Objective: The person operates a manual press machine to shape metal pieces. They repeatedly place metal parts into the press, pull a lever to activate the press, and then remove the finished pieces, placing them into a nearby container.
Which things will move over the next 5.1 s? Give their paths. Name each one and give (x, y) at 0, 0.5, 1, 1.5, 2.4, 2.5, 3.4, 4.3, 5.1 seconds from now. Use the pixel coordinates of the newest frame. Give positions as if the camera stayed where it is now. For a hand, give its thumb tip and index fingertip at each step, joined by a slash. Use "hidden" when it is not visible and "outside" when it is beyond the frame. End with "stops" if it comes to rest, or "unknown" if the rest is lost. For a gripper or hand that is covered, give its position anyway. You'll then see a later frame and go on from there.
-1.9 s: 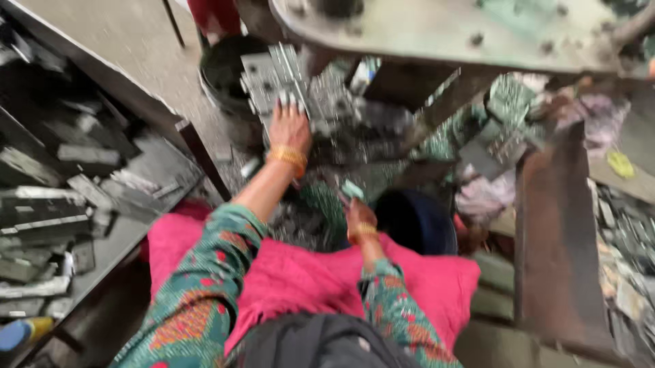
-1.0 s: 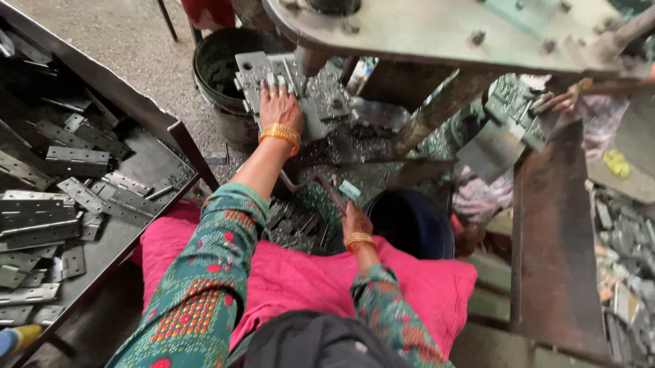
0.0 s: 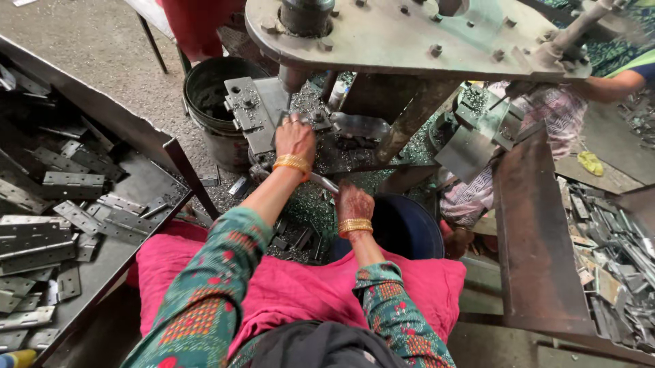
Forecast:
bent metal press lever: (317, 179) (315, 179) (313, 180) (317, 178) (313, 189) (316, 186) (317, 193) (316, 180) (315, 175)
steel hinge: (297, 121) (286, 131) (286, 130) (281, 120) (283, 124) (284, 123) (276, 110) (270, 100) (269, 96)
left hand: (303, 132)/(301, 129) (295, 147)/(281, 126) (291, 137)/(281, 125) (289, 128)/(278, 115) (289, 142)/(281, 134) (288, 134)/(281, 125) (279, 131)/(275, 119) (282, 118)/(277, 106) (210, 190)/(209, 190)
right hand: (338, 191)/(343, 191) (344, 191)/(345, 189) (344, 190)/(344, 188) (342, 196)/(346, 191) (335, 216)/(341, 212) (336, 209)/(343, 204) (335, 222)/(342, 214) (342, 198)/(347, 192) (342, 201)/(348, 194)

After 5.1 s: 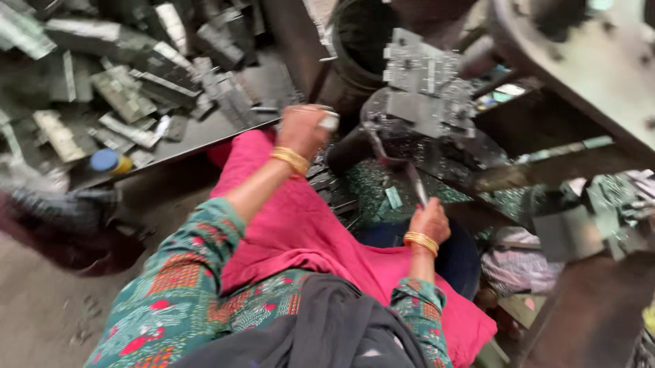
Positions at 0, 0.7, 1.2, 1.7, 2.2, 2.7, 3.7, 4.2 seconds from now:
bent metal press lever: (410, 170) (415, 169) (407, 173) (406, 174) (396, 181) (404, 179) (395, 178) (394, 175)
steel hinge: (430, 74) (430, 74) (430, 74) (430, 74) (435, 69) (434, 58) hidden hidden
steel hinge: (234, 102) (231, 90) (348, 118) (415, 122) (420, 105) (418, 94) (419, 83) (419, 71)
left hand: (323, 127)/(320, 126) (240, 100)/(240, 93) (331, 114)/(338, 108) (410, 141)/(408, 132) (418, 124)/(414, 108) (418, 111)/(418, 93) (411, 107)/(413, 93) (412, 96)/(410, 90)
right hand: (419, 208)/(429, 206) (420, 206)/(432, 204) (414, 210)/(426, 208) (412, 206)/(425, 205) (400, 217)/(406, 217) (409, 211)/(418, 208) (401, 211)/(411, 208) (398, 216)/(406, 210)

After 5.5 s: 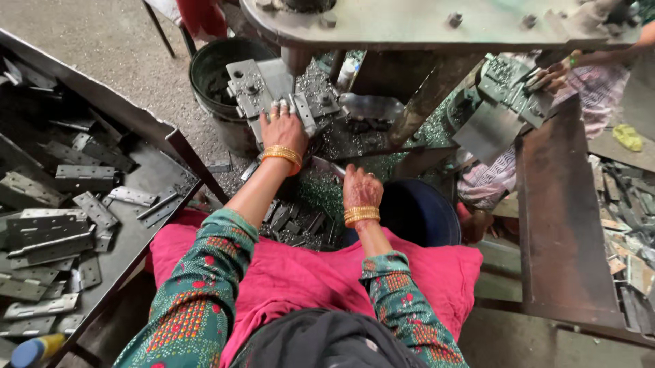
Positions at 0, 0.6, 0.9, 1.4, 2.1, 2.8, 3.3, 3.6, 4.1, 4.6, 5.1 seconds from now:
steel hinge: (296, 114) (290, 116) (289, 116) (291, 114) (286, 104) (280, 97) (290, 118) (286, 112) (285, 104) (292, 110) (285, 102)
left hand: (296, 130)/(292, 122) (301, 127)/(286, 115) (294, 131)/(287, 116) (294, 130)/(288, 120) (297, 135)/(285, 125) (287, 112)/(281, 100) (296, 130)/(286, 118) (297, 129)/(287, 124) (299, 113)/(282, 91) (299, 127)/(292, 123) (289, 116)/(282, 107)
right hand: (353, 176)/(353, 175) (352, 179)/(353, 175) (351, 177)/(353, 175) (352, 178)/(354, 176) (350, 173)/(351, 173) (351, 173)/(352, 171) (349, 173)/(350, 173) (343, 196)/(349, 190) (346, 196)/(350, 189) (342, 189)/(350, 195) (350, 196)/(352, 189)

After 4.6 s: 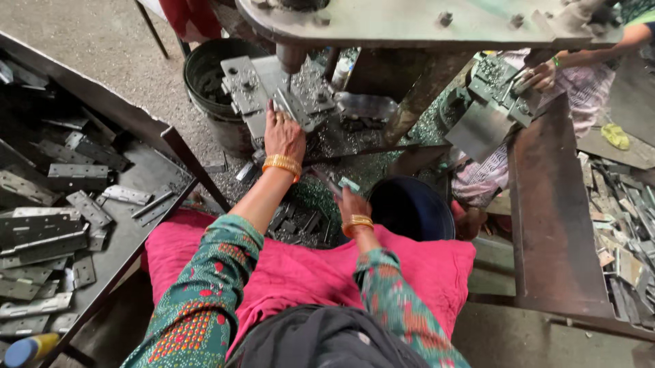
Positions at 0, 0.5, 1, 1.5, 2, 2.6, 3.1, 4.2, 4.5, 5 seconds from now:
steel hinge: (288, 109) (280, 101) (273, 92) (271, 94) (269, 89) (273, 79) stops
steel hinge: (127, 195) (127, 195) (127, 195) (127, 195) (127, 195) (127, 195) (116, 196) (232, 169) (291, 118) (286, 111)
left hand: (294, 127)/(287, 122) (285, 115)/(278, 107) (277, 114)/(274, 102) (278, 120)/(273, 103) (276, 106)/(272, 99) (253, 150)/(248, 135) (141, 214)/(131, 191) (221, 175)/(220, 159) (293, 127)/(290, 126) (295, 127)/(292, 135)
right hand: (337, 189)/(345, 195) (345, 197)/(348, 189) (347, 192)/(350, 188) (341, 197)/(346, 191) (345, 200)/(349, 192) (349, 193)/(354, 189) (347, 188)/(354, 180) (343, 192)/(353, 183) (342, 193)/(351, 185) (342, 190)/(348, 186)

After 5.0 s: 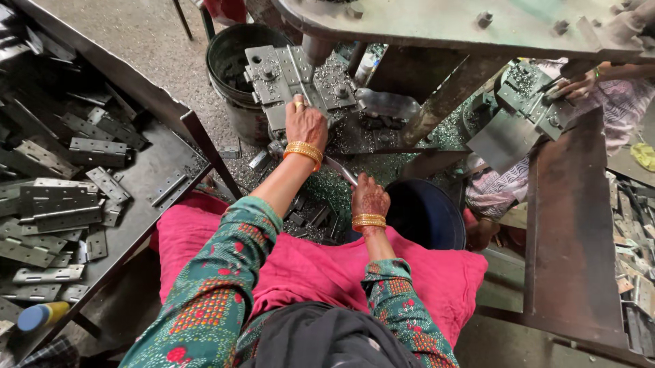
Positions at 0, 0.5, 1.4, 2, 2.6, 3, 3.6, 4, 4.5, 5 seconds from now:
steel hinge: (294, 65) (296, 68) (288, 47) hidden hidden hidden hidden hidden hidden hidden
steel hinge: (307, 101) (307, 103) (299, 83) (299, 69) (311, 101) (320, 95) (311, 103) (311, 109) (310, 101) (312, 102)
left hand: (315, 118)/(311, 125) (310, 125)/(307, 126) (304, 107)/(303, 102) (300, 95)/(299, 87) (305, 128)/(305, 107) (325, 104)/(324, 100) (311, 121)/(307, 112) (316, 121)/(305, 118) (316, 112)/(305, 105) (316, 118)/(307, 117)

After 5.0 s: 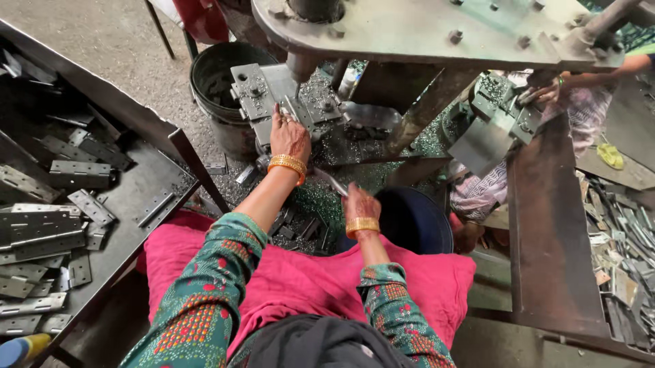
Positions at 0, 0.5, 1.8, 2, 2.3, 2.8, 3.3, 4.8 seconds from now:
steel hinge: (294, 113) (291, 114) (287, 109) (288, 111) (283, 98) (280, 99) (279, 99) (279, 90)
left hand: (299, 128)/(290, 128) (298, 130)/(292, 128) (295, 124)/(287, 113) (295, 127)/(288, 114) (287, 113)/(282, 104) (284, 117)/(279, 110) stops
right hand: (346, 195)/(351, 192) (347, 200)/(351, 196) (349, 197)/(353, 193) (343, 209)/(348, 201) (348, 197)/(352, 192) stops

